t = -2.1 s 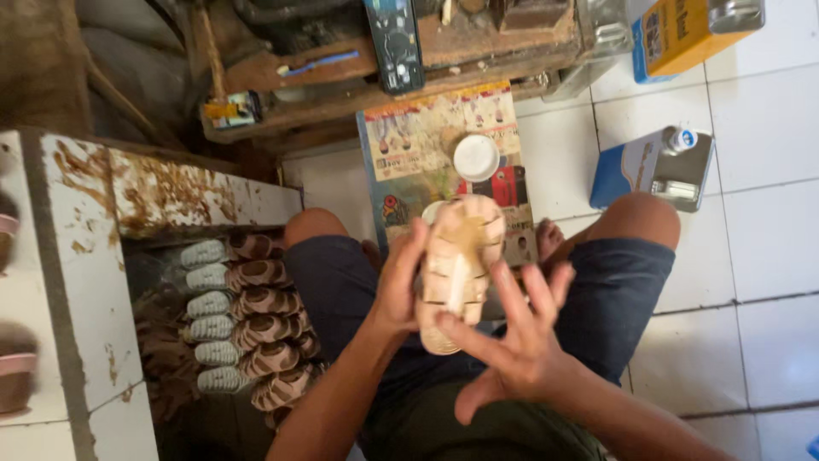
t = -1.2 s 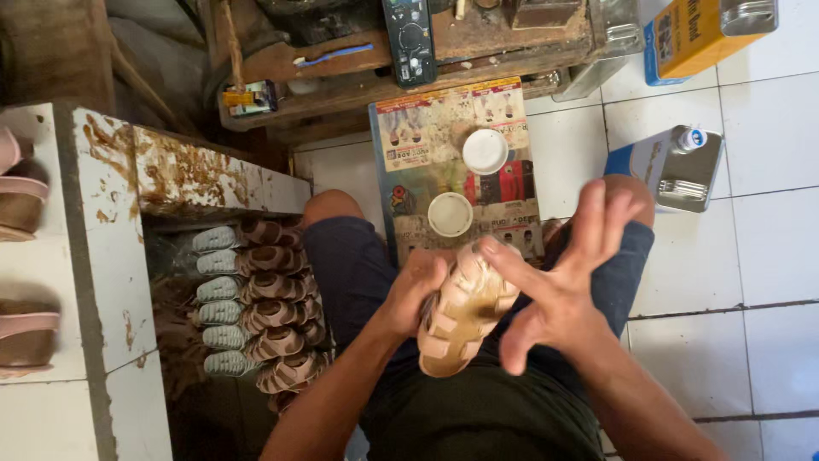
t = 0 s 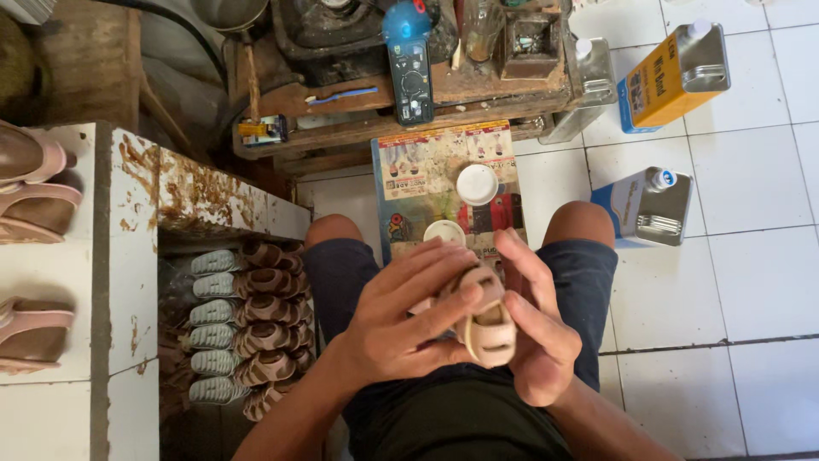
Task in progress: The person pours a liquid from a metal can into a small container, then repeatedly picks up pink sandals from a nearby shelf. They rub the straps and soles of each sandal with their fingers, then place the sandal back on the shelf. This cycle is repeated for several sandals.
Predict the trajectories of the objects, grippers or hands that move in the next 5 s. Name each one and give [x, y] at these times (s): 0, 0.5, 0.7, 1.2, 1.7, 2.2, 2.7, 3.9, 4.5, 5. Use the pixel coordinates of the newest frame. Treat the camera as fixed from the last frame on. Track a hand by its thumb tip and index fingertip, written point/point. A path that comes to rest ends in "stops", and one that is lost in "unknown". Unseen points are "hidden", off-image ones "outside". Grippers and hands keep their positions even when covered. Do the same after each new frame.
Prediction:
pink strappy sandal: [481, 315] [441, 301] [459, 312] [416, 260] [151, 236] [3, 270] outside [16, 281] stops
pink strappy sandal: [269, 401] [269, 401] [269, 401] [269, 401] [269, 401] [269, 401] [269, 401] [273, 416] [310, 270] [433, 325]
left hand: [483, 359]/[476, 287] [458, 357]/[437, 249] [476, 370]/[456, 260] [360, 255]/[395, 211] [253, 314]/[263, 302] [345, 308]/[364, 326] [343, 305]/[355, 314] [253, 393]/[251, 392] [294, 286]/[304, 252] [485, 385]/[478, 378]
right hand: [573, 378]/[512, 295] [535, 356]/[490, 284] [557, 340]/[506, 290] [448, 326]/[512, 219] [260, 238]/[226, 125] [132, 255]/[33, 159] [134, 251]/[11, 156] [472, 259]/[469, 218] [456, 271]/[460, 251] [532, 305]/[493, 267]

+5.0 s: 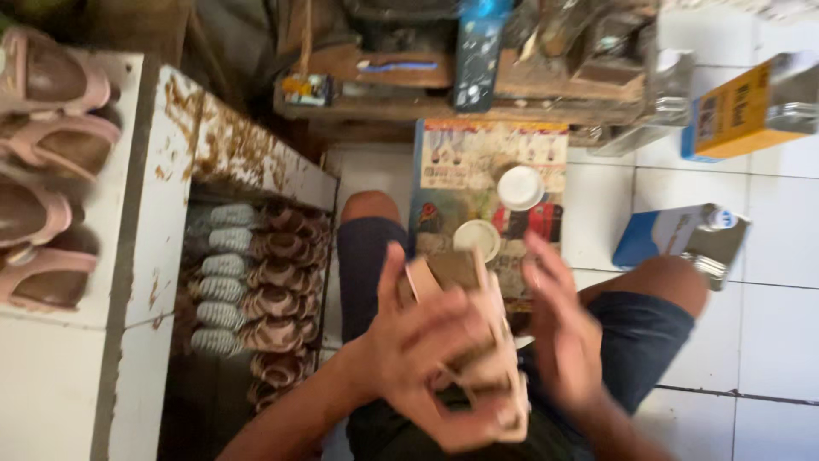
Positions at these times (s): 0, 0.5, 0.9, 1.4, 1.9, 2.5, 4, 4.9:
pink strappy sandal: [471, 343] [501, 374] [507, 380] [508, 375] [518, 384] [513, 359] [515, 318] [461, 288]
left hand: [506, 408]/[508, 407] [510, 436]/[535, 452] [521, 440]/[538, 457] [518, 419]/[524, 445] [524, 441]/[526, 457] [516, 388]/[522, 405] [500, 324]/[526, 312] [469, 316]/[461, 266]
right hand: [564, 330]/[527, 280] [625, 389]/[538, 301] [621, 427]/[570, 341] [599, 429]/[560, 342] [626, 421]/[553, 337] [603, 434]/[559, 352] [568, 370]/[541, 309] [487, 276]/[492, 246]

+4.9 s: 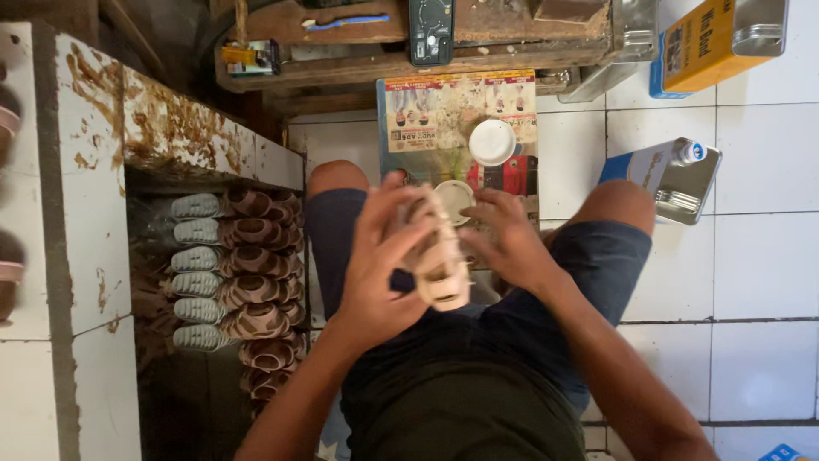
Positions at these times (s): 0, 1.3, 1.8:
pink strappy sandal: [435, 250] [492, 277] [489, 276]
left hand: [450, 279]/[435, 228] [489, 299]/[495, 233] [503, 318]/[497, 227]
right hand: [465, 238]/[468, 206] [582, 345]/[520, 266] [576, 339]/[534, 265]

